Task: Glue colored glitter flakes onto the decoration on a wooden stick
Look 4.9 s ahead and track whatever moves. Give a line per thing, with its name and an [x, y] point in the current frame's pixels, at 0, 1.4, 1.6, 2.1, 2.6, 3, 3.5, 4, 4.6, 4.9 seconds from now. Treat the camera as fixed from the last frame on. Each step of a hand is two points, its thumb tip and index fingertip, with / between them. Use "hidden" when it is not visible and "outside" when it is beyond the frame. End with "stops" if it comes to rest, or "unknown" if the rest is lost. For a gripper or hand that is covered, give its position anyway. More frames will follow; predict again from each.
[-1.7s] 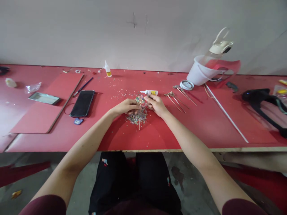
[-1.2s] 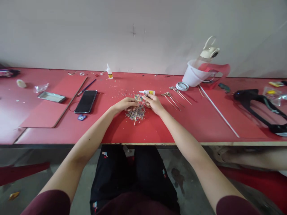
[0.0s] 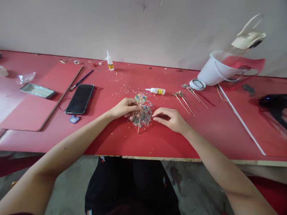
stick with colorful decorated head: [140, 109] [141, 110] [141, 110] [143, 113] [145, 115] [142, 111] stops
small dark picker pencil: hidden hidden hidden hidden [150, 110] [154, 104] [154, 109] [153, 112] [152, 111] [151, 114]
left hand: [143, 108]/[139, 112] [144, 109]/[139, 112] [143, 110]/[139, 112] [145, 112]/[142, 115] [147, 113]/[144, 117] [143, 110]/[141, 114] [143, 109]/[141, 112] stops
right hand: [154, 119]/[153, 118] [153, 126]/[152, 126] [153, 125]/[152, 126] [154, 118]/[154, 118] [151, 113]/[150, 112] [153, 107]/[153, 107] [154, 111]/[154, 112] [153, 114]/[153, 114] [152, 114]/[151, 113] [151, 116]/[150, 115]

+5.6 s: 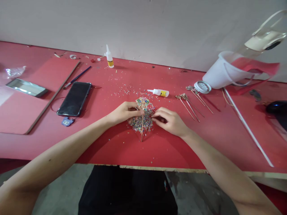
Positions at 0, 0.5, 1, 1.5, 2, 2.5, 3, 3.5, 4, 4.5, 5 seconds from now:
small dark picker pencil: [154, 118] [154, 119] [151, 123] [152, 119] stops
right hand: [154, 120]/[153, 119] [154, 122]/[152, 121] [151, 125]/[149, 124] [152, 121]/[151, 121] [152, 122]/[151, 121] stops

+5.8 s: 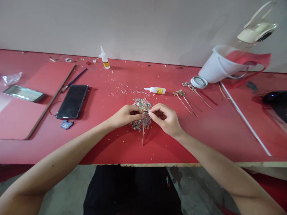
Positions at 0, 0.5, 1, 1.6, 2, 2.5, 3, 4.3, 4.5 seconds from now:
stick with colorful decorated head: [144, 116] [144, 117] [144, 117] [138, 113] [138, 112] [139, 112] [139, 112] [146, 118] [146, 118]
small dark picker pencil: [148, 112] [148, 112] [148, 112] [154, 111] [148, 114] [148, 114] [151, 112] [150, 114] [150, 114]
left hand: [146, 117]/[142, 119] [147, 117]/[142, 120] [146, 117]/[143, 121] [141, 109]/[141, 112] [139, 107]/[141, 109] [140, 108]/[142, 110] [141, 108]/[142, 110] [148, 117]/[148, 121] [148, 113]/[147, 122]

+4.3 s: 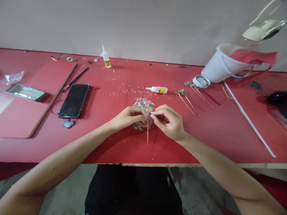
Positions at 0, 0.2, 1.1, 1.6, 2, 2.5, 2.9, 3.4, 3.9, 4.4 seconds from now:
right hand: [153, 117]/[152, 116] [154, 118]/[152, 116] [156, 115]/[156, 113] [155, 113]/[156, 116] [150, 118]/[156, 120] stops

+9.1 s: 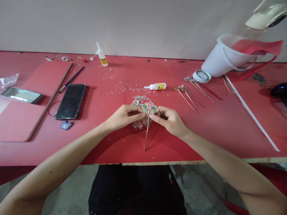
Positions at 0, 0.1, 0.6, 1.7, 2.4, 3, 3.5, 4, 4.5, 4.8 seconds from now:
stick with colorful decorated head: [148, 118] [148, 118] [149, 118] [149, 117] [150, 116] [149, 116] [149, 116] [148, 117] [144, 113] [142, 111]
small dark picker pencil: hidden hidden hidden hidden hidden hidden hidden hidden [154, 106] [160, 103]
left hand: [147, 116]/[146, 120] [147, 115]/[146, 119] [147, 115]/[146, 119] [145, 114]/[144, 117] [140, 108]/[139, 107] [142, 106]/[141, 111] [142, 109]/[143, 106] [145, 117]/[148, 101] [142, 112]/[144, 97] [138, 107]/[141, 96]
right hand: [151, 116]/[156, 119] [151, 116]/[155, 119] [151, 116]/[156, 119] [152, 116]/[157, 118] [152, 114]/[158, 117] [152, 114]/[156, 117] [152, 113]/[156, 116] [150, 115]/[155, 118] [157, 108]/[153, 109] [160, 106]/[157, 106]

